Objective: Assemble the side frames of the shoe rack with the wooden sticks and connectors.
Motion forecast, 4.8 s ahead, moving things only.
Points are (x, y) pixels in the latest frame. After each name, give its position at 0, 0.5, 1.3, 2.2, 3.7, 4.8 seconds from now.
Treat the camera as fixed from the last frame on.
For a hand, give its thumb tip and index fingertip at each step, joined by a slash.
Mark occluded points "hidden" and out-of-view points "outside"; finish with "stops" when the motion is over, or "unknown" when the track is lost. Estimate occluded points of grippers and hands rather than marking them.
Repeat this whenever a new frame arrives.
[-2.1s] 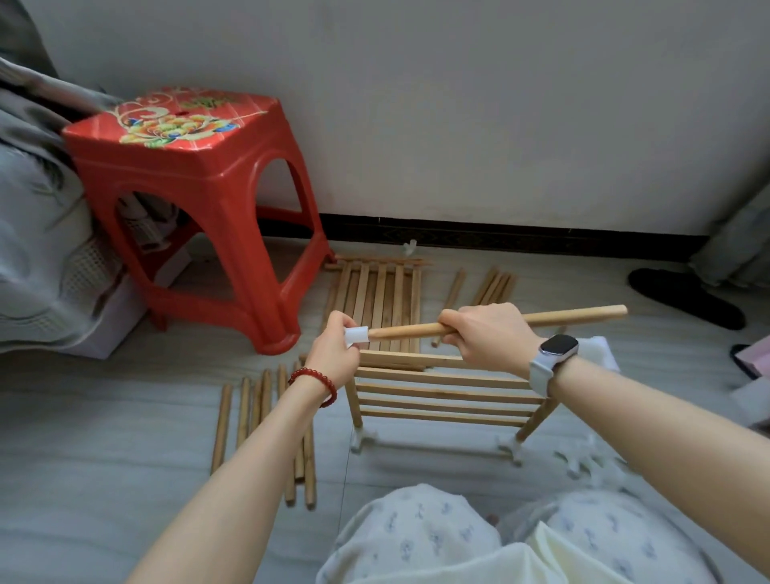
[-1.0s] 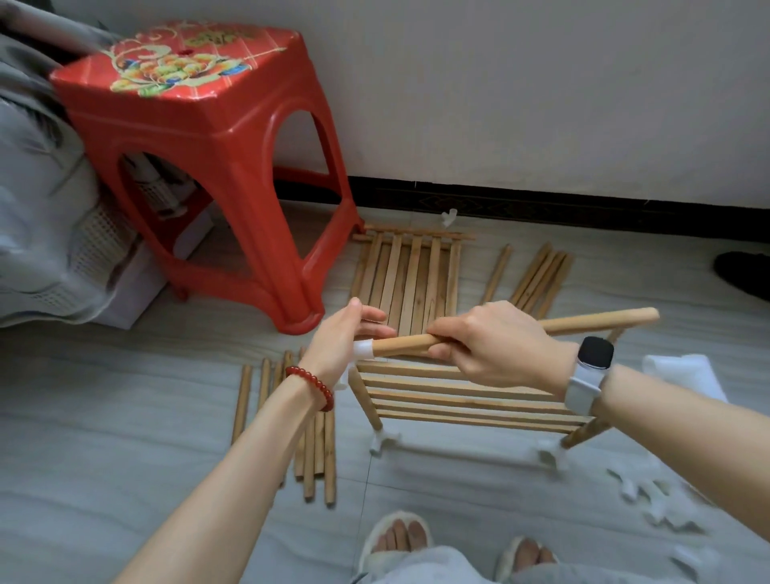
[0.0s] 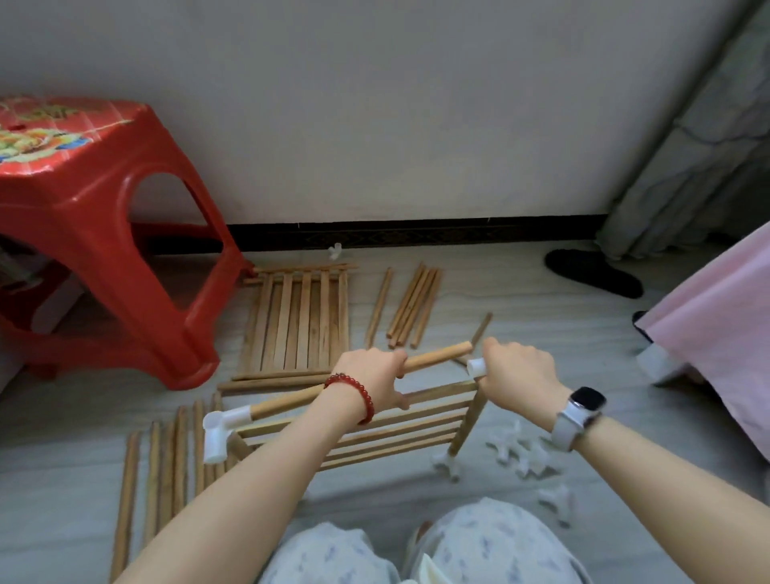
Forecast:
slatted wooden shelf panel: (379, 431) (385, 438) (382, 443) (372, 376) (397, 445) (408, 443)
round wooden stick: (359, 379) (362, 393) (353, 384) (305, 340) (292, 458) (301, 465)
white plastic connector: (221, 430) (221, 425) (205, 435) hidden (310, 507) (323, 517)
white plastic connector: (478, 367) (503, 358) (488, 343) (393, 256) (295, 395) (300, 403)
white plastic connector: hidden hidden hidden (382, 443) (468, 485) (484, 479)
white plastic connector: (448, 462) (455, 476) (456, 481) hidden (555, 382) (556, 370)
left hand: (410, 396)/(396, 371) (409, 394)/(395, 383) (417, 375)/(392, 373) (341, 327)/(333, 346) (274, 362)/(294, 363) (282, 369)/(299, 374)
right hand: (483, 362)/(488, 356) (481, 343)/(492, 349) (492, 353)/(491, 346) (426, 301)/(417, 292) (323, 400)/(343, 386) (331, 405)/(346, 387)

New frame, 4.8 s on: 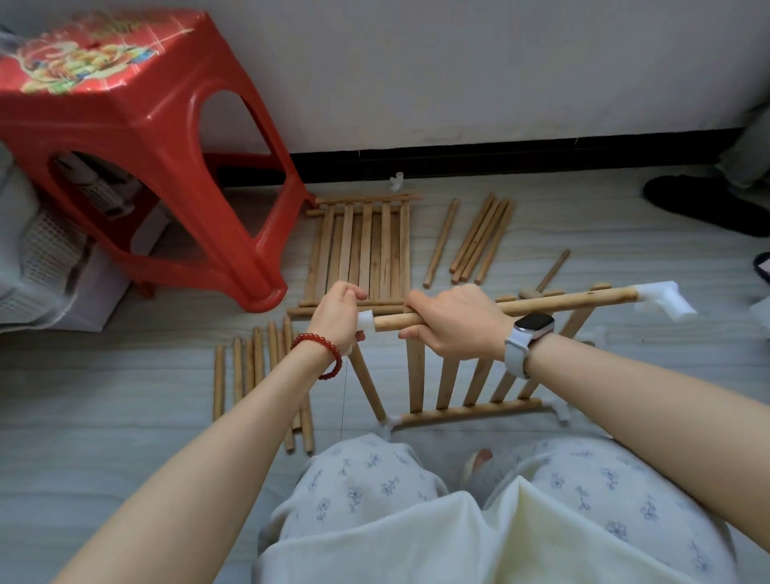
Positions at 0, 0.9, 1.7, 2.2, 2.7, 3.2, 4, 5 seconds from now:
slatted wooden shelf panel: (475, 367) (465, 352) (434, 323) (425, 344) (410, 341) (413, 332) (411, 337) (407, 332)
round wooden stick: (366, 379) (360, 371) (313, 315) (342, 301) (329, 299) (351, 299) (350, 299) (344, 292)
white plastic connector: (387, 426) (375, 419) (284, 385) (211, 365) (200, 375) (216, 363) (215, 361) (213, 356)
white plastic connector: (365, 321) (352, 306) (359, 225) (482, 241) (680, 164) (533, 214) (501, 218) (514, 189)
white plastic connector: (558, 408) (542, 396) (459, 402) (366, 415) (380, 416) (386, 412) (379, 414) (374, 409)
white plastic connector: (665, 297) (639, 275) (624, 297) (560, 374) (559, 362) (561, 350) (558, 356) (552, 352)
left hand: (347, 288)/(363, 294) (362, 336)/(368, 275) (349, 253)/(359, 258) (458, 261)/(454, 257) (423, 258)/(424, 263) (454, 258)/(454, 257) (454, 260)/(451, 257) (453, 248)/(450, 254)
right hand: (395, 325)/(411, 309) (394, 305)/(408, 295) (409, 253)/(407, 250) (479, 252)/(461, 235) (637, 163)/(650, 134) (522, 167)/(503, 230) (503, 208)/(480, 228) (504, 206)/(487, 186)

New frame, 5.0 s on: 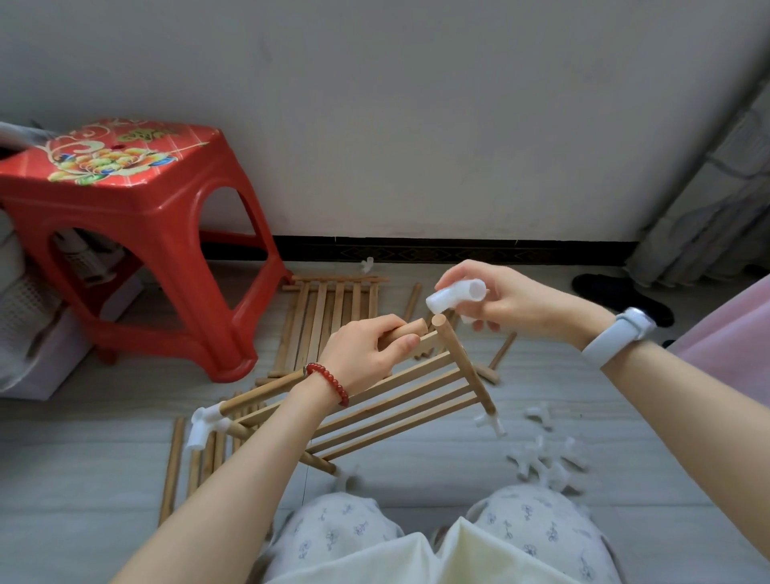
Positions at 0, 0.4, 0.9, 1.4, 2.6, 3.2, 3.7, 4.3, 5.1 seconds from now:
slatted wooden shelf panel: (375, 403) (377, 403) (426, 389) (425, 421) (421, 429) (427, 424) (433, 428) (434, 413) (386, 390)
round wooden stick: (325, 367) (314, 367) (329, 393) (324, 422) (329, 430) (334, 424) (331, 428) (330, 430) (376, 432)
white plastic connector: (206, 423) (201, 425) (304, 465) (329, 466) (339, 469) (346, 459) (344, 468) (354, 478) (441, 425)
white plastic connector: (457, 294) (433, 316) (371, 309) (330, 371) (338, 388) (342, 386) (340, 387) (319, 373) (308, 448)
white plastic connector: (345, 474) (342, 475) (465, 461) (483, 481) (478, 470) (475, 457) (488, 470) (513, 470) (527, 337)
white plastic connector: (491, 421) (487, 414) (573, 345) (578, 392) (567, 395) (557, 383) (573, 391) (462, 373) (323, 351)
left hand: (414, 334)/(412, 339) (406, 326)/(404, 335) (359, 293)/(375, 337) (327, 341)/(346, 376) (329, 362)/(347, 359) (334, 370)/(363, 350) (347, 347)/(346, 378) (307, 348)/(316, 372) (295, 352)/(322, 364)
right hand: (451, 306)/(438, 291) (440, 318)/(421, 295) (407, 301)/(393, 292) (356, 364)/(362, 362) (371, 396)/(361, 367) (385, 389)/(399, 381) (391, 396)/(393, 380) (505, 353)/(497, 351) (304, 322)/(300, 322)

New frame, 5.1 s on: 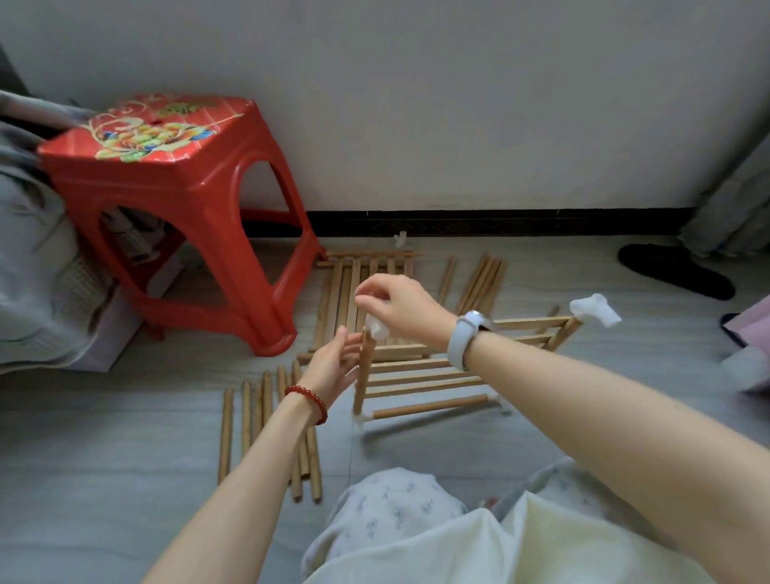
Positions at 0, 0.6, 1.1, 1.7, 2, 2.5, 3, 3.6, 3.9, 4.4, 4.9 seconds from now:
slatted wooden shelf panel: (439, 365) (441, 369) (464, 383) (463, 387) (460, 390) (461, 373) (414, 382) (404, 385) (402, 384) (414, 359) (392, 379)
round wooden stick: (431, 406) (445, 409) (463, 409) (457, 412) (464, 420) (465, 417) (419, 452) (422, 433) (423, 423) (424, 407) (424, 399)
round wooden stick: (494, 290) (494, 290) (494, 290) (494, 290) (494, 290) (494, 290) (494, 290) (494, 290) (494, 296) (507, 244) (472, 255)
white plastic connector: (498, 400) (509, 394) (516, 398) (525, 404) (530, 407) (539, 408) (495, 461) (486, 445) (484, 436) (492, 411) (482, 387)
white plastic connector: (363, 420) (378, 434) (397, 436) (399, 434) (398, 446) (394, 434) hidden hidden hidden hidden hidden
white plastic connector: (594, 309) (563, 282) (601, 310) (600, 316) (602, 321) (548, 315) (509, 311) (462, 316) (463, 315) (512, 306) (519, 312)
white plastic connector: (377, 325) (377, 313) hidden hidden hidden (351, 325) (331, 290) (336, 310) (335, 310) (322, 288) (300, 380)
left hand: (345, 327)/(370, 338) (363, 312)/(359, 309) (398, 295)/(395, 335) (392, 302)/(393, 337) (407, 304)/(400, 341) (402, 310)/(396, 314) (470, 339)/(461, 331) (433, 340)/(431, 340) (433, 339)/(431, 340) (461, 329)/(462, 325) (446, 332)/(449, 332)
right hand: (358, 296)/(352, 296) (416, 318)/(413, 318) (413, 369)/(429, 368) (406, 369)/(425, 366) (427, 369)/(423, 359) (549, 307)/(538, 294) (527, 300)/(512, 297) (478, 329)/(473, 323) (489, 335)/(496, 329) (517, 277)/(513, 287) (498, 296)/(505, 297)

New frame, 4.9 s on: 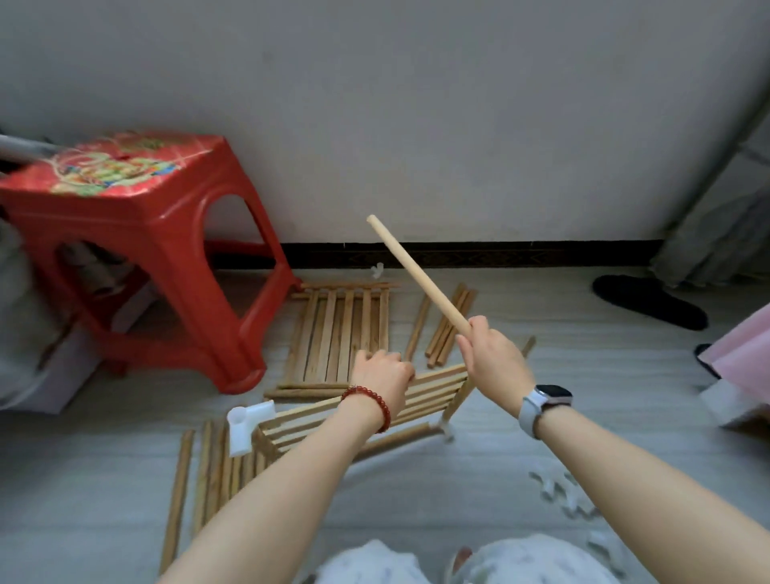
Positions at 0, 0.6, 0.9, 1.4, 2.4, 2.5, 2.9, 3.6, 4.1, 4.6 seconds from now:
slatted wooden shelf panel: (349, 421) (350, 426) (350, 428) (350, 430) (347, 419) (349, 419) (352, 417) (347, 421) (377, 415) (362, 423)
round wooden stick: (383, 443) (349, 468) (346, 471) (348, 470) (347, 452) (349, 451) (354, 455) (353, 456) (368, 460) (392, 445)
round wooden stick: (431, 289) (362, 280) (389, 358) (401, 368) (391, 366) (389, 367) (384, 366) (371, 366) (379, 365) (378, 389)
white plastic connector: (444, 429) (424, 449) (420, 458) (421, 459) (414, 439) (415, 439) (425, 446) (424, 441) (445, 451) (450, 433)
white plastic connector: hidden (270, 503) (265, 498) (268, 494) (271, 479) (273, 477) (278, 474) (272, 483) (291, 482) hidden
white plastic connector: (483, 348) (489, 361) (494, 370) (495, 373) (488, 365) (485, 360) (489, 364) (482, 356) (482, 363) (487, 373)
white plastic connector: (247, 424) (253, 409) (256, 400) (260, 397) (259, 398) (258, 398) (261, 387) (250, 392) (241, 396) (237, 429)
left hand: (407, 370)/(411, 368) (267, 360)/(277, 402) (237, 352)/(255, 381) (247, 352)/(257, 386) (237, 353)/(266, 384) (237, 352)/(265, 386) (242, 343)/(268, 372) (253, 354)/(255, 390) (377, 361)/(357, 376) (420, 373)/(421, 369)
right hand: (457, 332)/(466, 332) (358, 313)/(358, 303) (358, 361)/(359, 356) (361, 376)/(358, 369) (335, 384)/(349, 373) (327, 386)/(343, 376) (352, 375)/(363, 365) (331, 368)/(329, 362) (470, 369)/(481, 360) (489, 368)/(493, 355)

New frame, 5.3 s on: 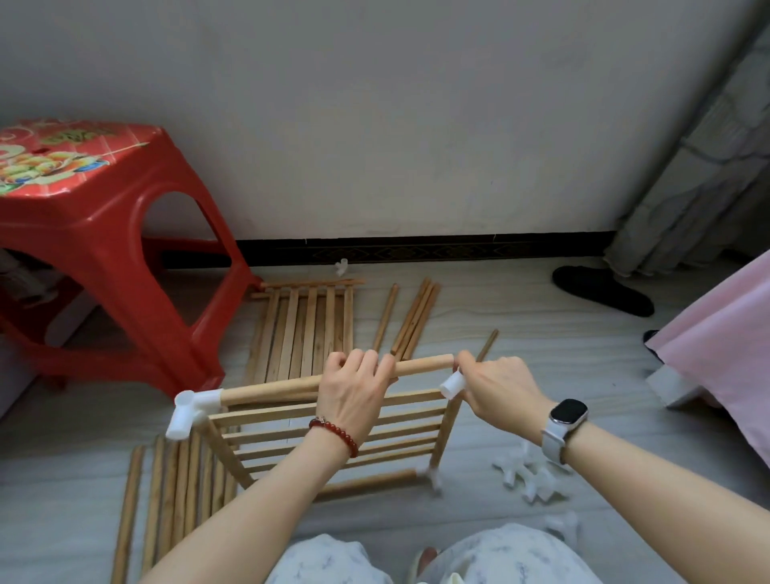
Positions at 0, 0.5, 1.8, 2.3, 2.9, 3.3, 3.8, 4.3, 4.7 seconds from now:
slatted wooden shelf panel: (337, 436) (331, 440) (370, 440) (363, 448) (368, 414) (382, 390) (332, 417) (353, 425) (355, 434)
round wooden stick: (359, 485) (355, 485) (365, 504) (365, 509) (407, 463) (458, 416) (435, 403) (442, 418) (449, 416)
round wooden stick: (339, 379) (344, 387) (343, 391) (337, 393) (322, 364) (303, 357) (210, 436) (245, 455) (238, 463)
white plastic connector: (431, 477) (429, 477) (444, 485) (446, 491) (488, 430) (484, 398) (478, 359) (474, 363) (481, 368)
white plastic connector: (454, 384) (459, 386) (465, 325) (476, 366) (448, 296) (388, 283) (228, 360) (248, 394) (233, 411)
white plastic connector: (191, 409) (198, 411) (198, 418) (187, 435) (187, 444) (196, 469) (207, 499) (256, 509) (261, 507)
left hand: (387, 376)/(381, 369) (398, 383)/(393, 368) (400, 380)/(393, 377) (413, 380)/(395, 375) (388, 335)/(383, 334) (338, 338)/(341, 345) (209, 322)/(246, 354) (226, 383)/(240, 393) (204, 385)/(232, 384)
right hand: (456, 377)/(457, 361) (461, 376)/(462, 363) (471, 326)/(464, 310) (478, 368)/(474, 354) (460, 299)/(452, 278) (412, 309)/(399, 281) (264, 368)/(269, 358) (255, 411)/(263, 398) (258, 415)/(280, 396)

